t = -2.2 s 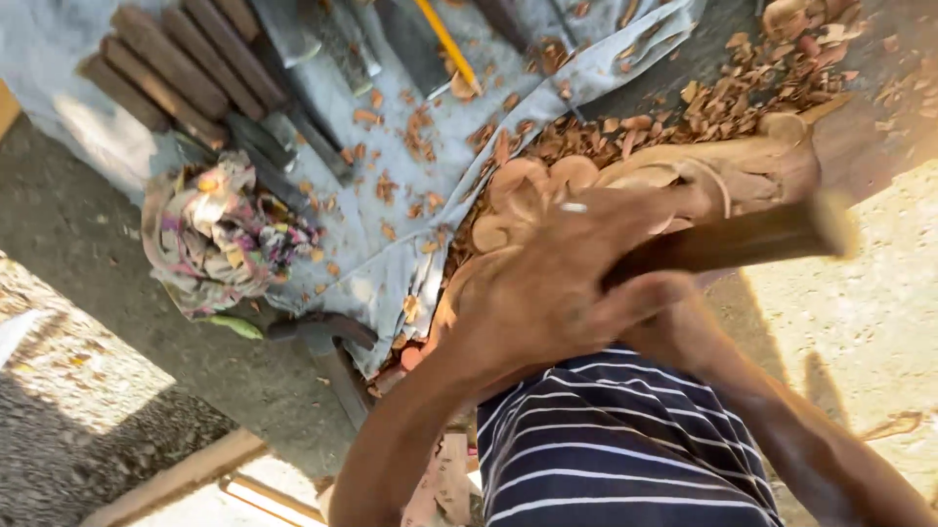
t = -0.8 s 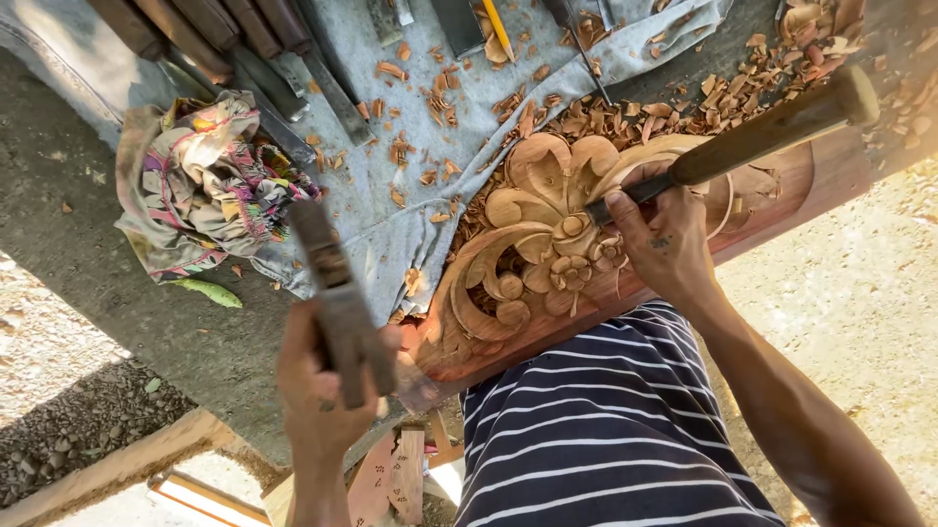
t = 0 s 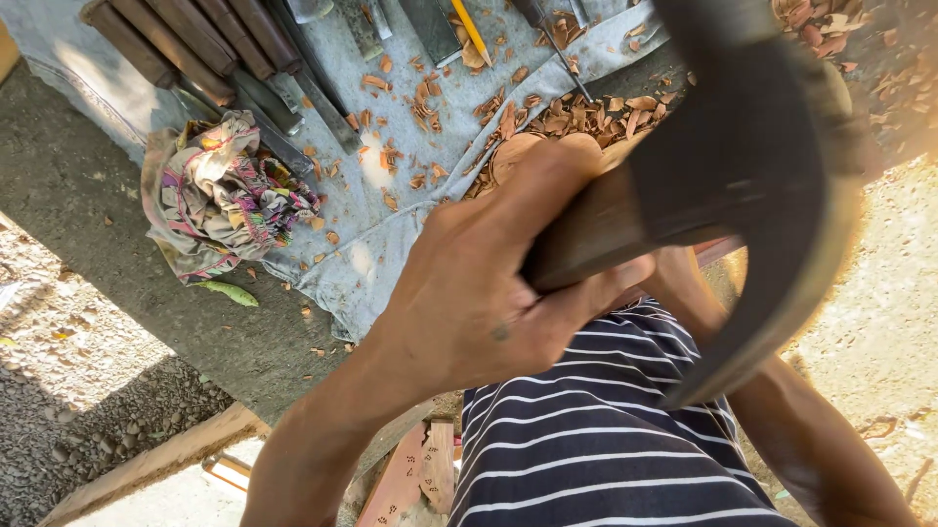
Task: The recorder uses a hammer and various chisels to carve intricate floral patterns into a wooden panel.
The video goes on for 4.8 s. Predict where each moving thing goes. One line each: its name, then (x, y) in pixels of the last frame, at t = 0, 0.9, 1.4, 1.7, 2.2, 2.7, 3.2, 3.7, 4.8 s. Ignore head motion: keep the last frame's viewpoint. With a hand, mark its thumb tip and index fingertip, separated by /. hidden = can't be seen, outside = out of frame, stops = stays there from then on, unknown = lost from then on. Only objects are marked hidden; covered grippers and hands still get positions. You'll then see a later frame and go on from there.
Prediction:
claw hammer with dark handle: (703, 183) (572, 104) (726, 135) (714, 144) (556, 167) (683, 189) (668, 187) (684, 210) (624, 207)
left hand: (644, 273)/(613, 173) (853, 147)/(868, 105) (851, 148)/(872, 145) (766, 129)/(815, 88) (922, 126)/(887, 90) (775, 219)/(778, 180) (742, 172)/(750, 149) (854, 268)/(801, 259) (688, 178)/(870, 108)
right hand: (605, 213)/(611, 197) (608, 237)/(612, 222) (597, 245)/(603, 229) (587, 238)/(593, 221) (585, 238)/(590, 219) (582, 237)/(587, 217) (585, 238)/(589, 217) (587, 242)/(592, 219) (589, 246)/(592, 221)

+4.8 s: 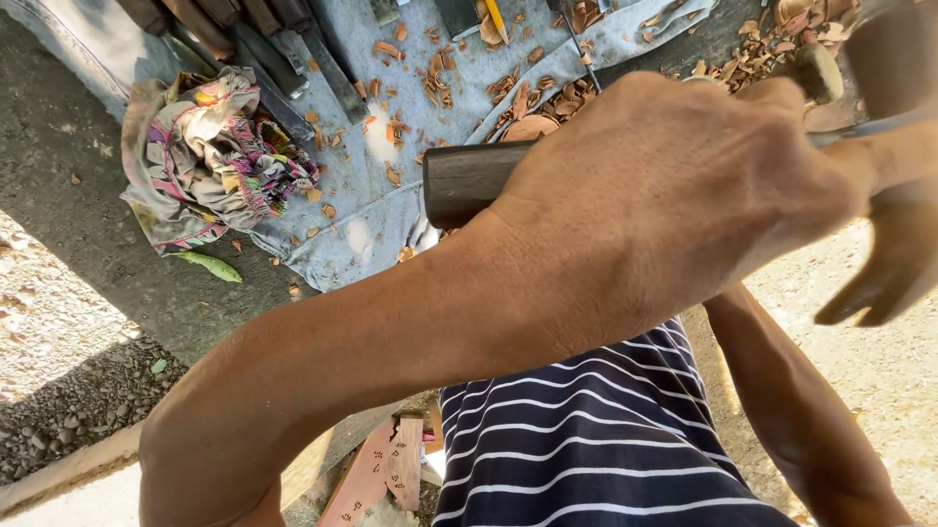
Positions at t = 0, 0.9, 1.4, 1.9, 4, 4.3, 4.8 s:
claw hammer with dark handle: (718, 173) (559, 129) (696, 117) (675, 130) (575, 39) (502, 62) (709, 76)
large chisel with mushroomed brown wooden handle: (811, 76) hidden hidden hidden (605, 127) (704, 122) (718, 129)
left hand: (743, 163)/outside (802, 152)/(802, 120) (783, 112)/(848, 58) (763, 72)/(825, 36) (538, 129)/(552, 11) (463, 124)/outside (624, 113)/(737, 11)
right hand: (589, 245)/(594, 221) (613, 246)/(617, 216) (612, 229)/(614, 208) (605, 242)/(613, 209) (573, 188)/(578, 183) (631, 185)/(627, 191) (595, 214)/(596, 205)

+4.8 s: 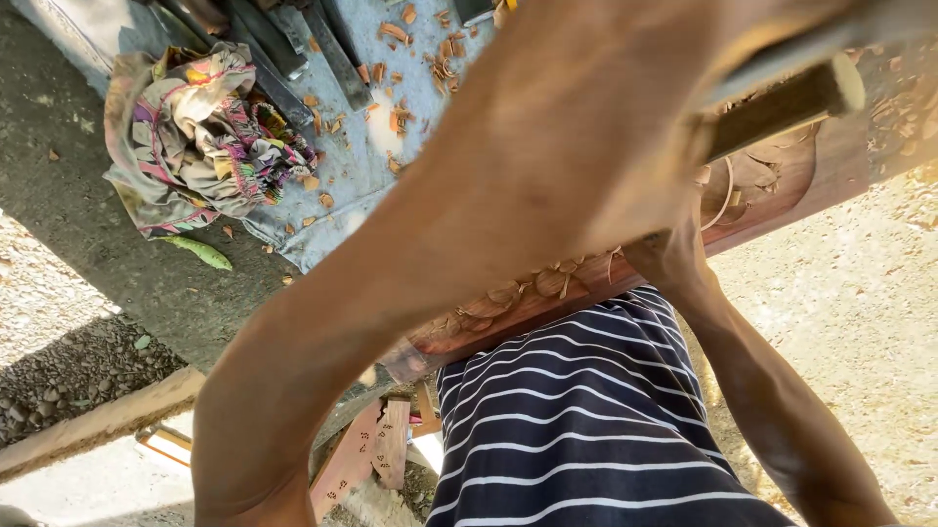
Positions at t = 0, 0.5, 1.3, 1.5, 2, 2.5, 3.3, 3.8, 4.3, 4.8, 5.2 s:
claw hammer with dark handle: (777, 59) (743, 141) (760, 164) (703, 147) (697, 172) (721, 229) (323, 314) (352, 245) (371, 264) (353, 252) (345, 240)
large chisel with mushroomed brown wooden handle: (755, 124) hidden hidden hidden hidden hidden (721, 171) outside outside stops
slim chisel with dark wooden handle: hidden hidden hidden hidden hidden hidden outside outside outside (691, 29) (605, 274)
left hand: (673, 97)/outside (815, 114)/(850, 83) (895, 248)/(897, 223) (918, 264)/(907, 229) (910, 214)/(878, 208) (871, 286)/(856, 286) (359, 324)/(304, 273) (383, 270)/(326, 223) (389, 283)/(347, 256) (376, 269)/(329, 240) (371, 261)/(318, 226)
right hand: (615, 208)/(618, 199) (630, 257)/(636, 233) (619, 266)/(625, 253) (615, 269)/(621, 257) (589, 281)/(597, 273) (568, 294)/(579, 287) (707, 210)/(712, 150) (617, 57)/outside outside (640, 59)/(632, 58) (598, 308)/(616, 285)

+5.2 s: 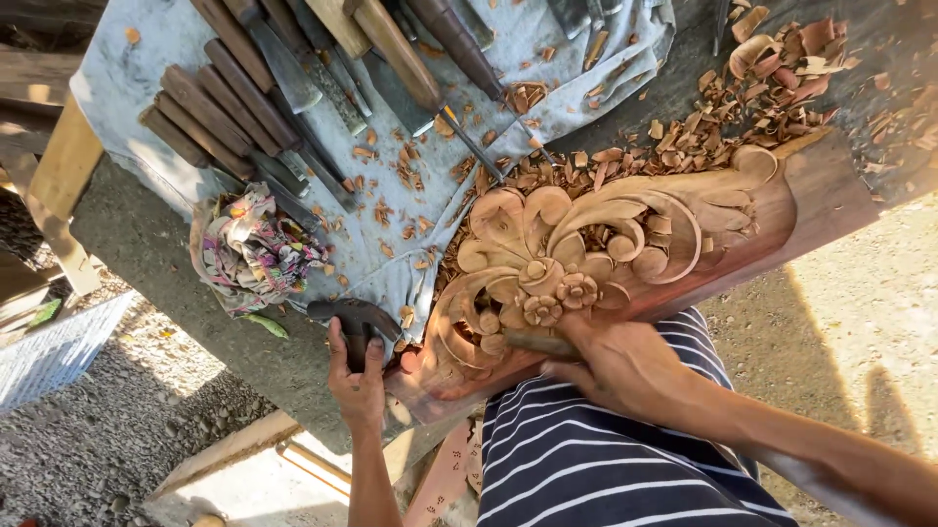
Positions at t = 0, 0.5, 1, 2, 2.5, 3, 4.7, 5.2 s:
claw hammer with dark handle: (355, 326) (319, 360) (322, 378) (391, 389) (323, 370) (328, 397) (364, 448) (340, 367)
slim chisel with dark wooden handle: (545, 343) (470, 334) (483, 317) (497, 305) (478, 346) (493, 304) (522, 341) (525, 346)
left hand: (374, 341)/(335, 317) (358, 365)/(278, 327) (369, 379)/(278, 339) (432, 386)/(377, 351) (355, 385)/(292, 342) (285, 377)/(329, 371) (324, 501)/(295, 476) (363, 377)/(315, 359)
right hand: (551, 371)/(577, 342) (444, 371)/(471, 345) (455, 353)/(485, 325) (482, 324)/(489, 308) (443, 383)/(476, 358) (469, 331)/(475, 308) (477, 399)/(509, 372) (536, 368)/(531, 352)

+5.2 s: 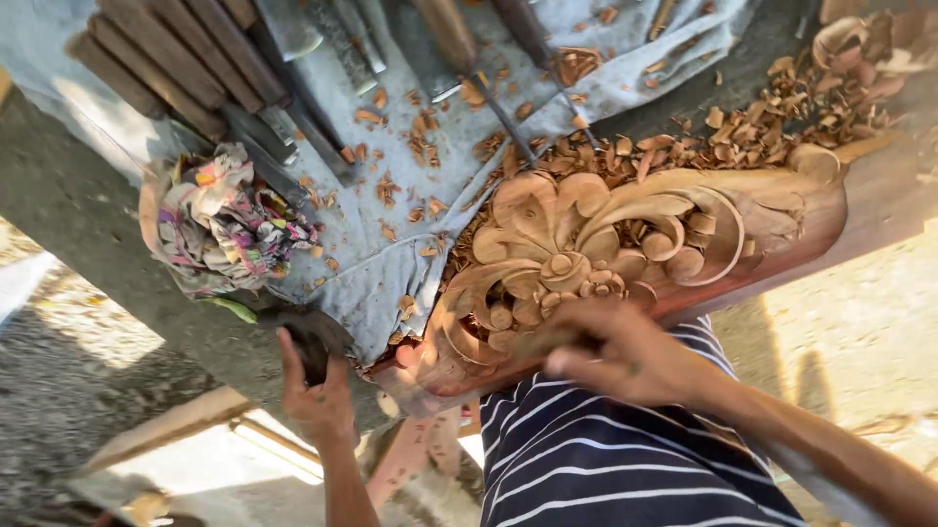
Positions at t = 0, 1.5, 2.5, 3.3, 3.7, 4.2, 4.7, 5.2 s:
claw hammer with dark handle: (311, 341) (332, 341) (541, 313) (480, 287) (505, 292) (525, 280) (503, 293) (352, 362)
slim chisel with dark wooden handle: (554, 341) (737, 258) hidden (880, 255) (842, 235) (797, 210) (755, 188) (804, 133)
left hand: (338, 353)/(281, 330) (358, 344)/(287, 312) (553, 360)/(622, 357) (494, 299)/(519, 264) (513, 290)/(546, 272) (538, 292)/(589, 265) (509, 300)/(522, 252) (376, 366)/(327, 356)
right hand: (561, 365)/(547, 343) (662, 243)/(677, 239) (693, 252)/(708, 259) (672, 237)/(678, 233) (671, 269)/(696, 222) (647, 238)/(662, 201) (673, 222)/(680, 198) (721, 183)/(727, 159)

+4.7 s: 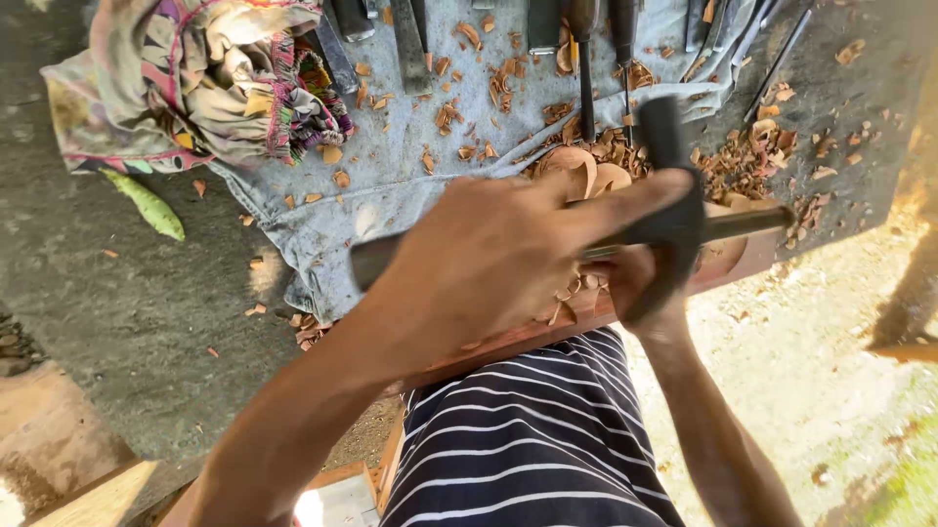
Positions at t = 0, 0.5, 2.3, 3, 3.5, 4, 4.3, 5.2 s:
claw hammer with dark handle: (594, 234) (239, 338) (252, 331) (248, 344) (246, 312) (194, 284) (192, 303) (254, 329)
slim chisel with dark wooden handle: (718, 228) (721, 213) (651, 34) outside stops
left hand: (579, 251)/(662, 184) (272, 351)/(205, 320) (286, 344)/(224, 314) (272, 365)/(217, 343) (278, 330)/(219, 300) (220, 293)/(155, 267) (222, 306)/(158, 276) (274, 345)/(207, 314)
right hand: (665, 240)/(669, 224) (667, 234)/(677, 216) (624, 104)/(625, 102) unknown

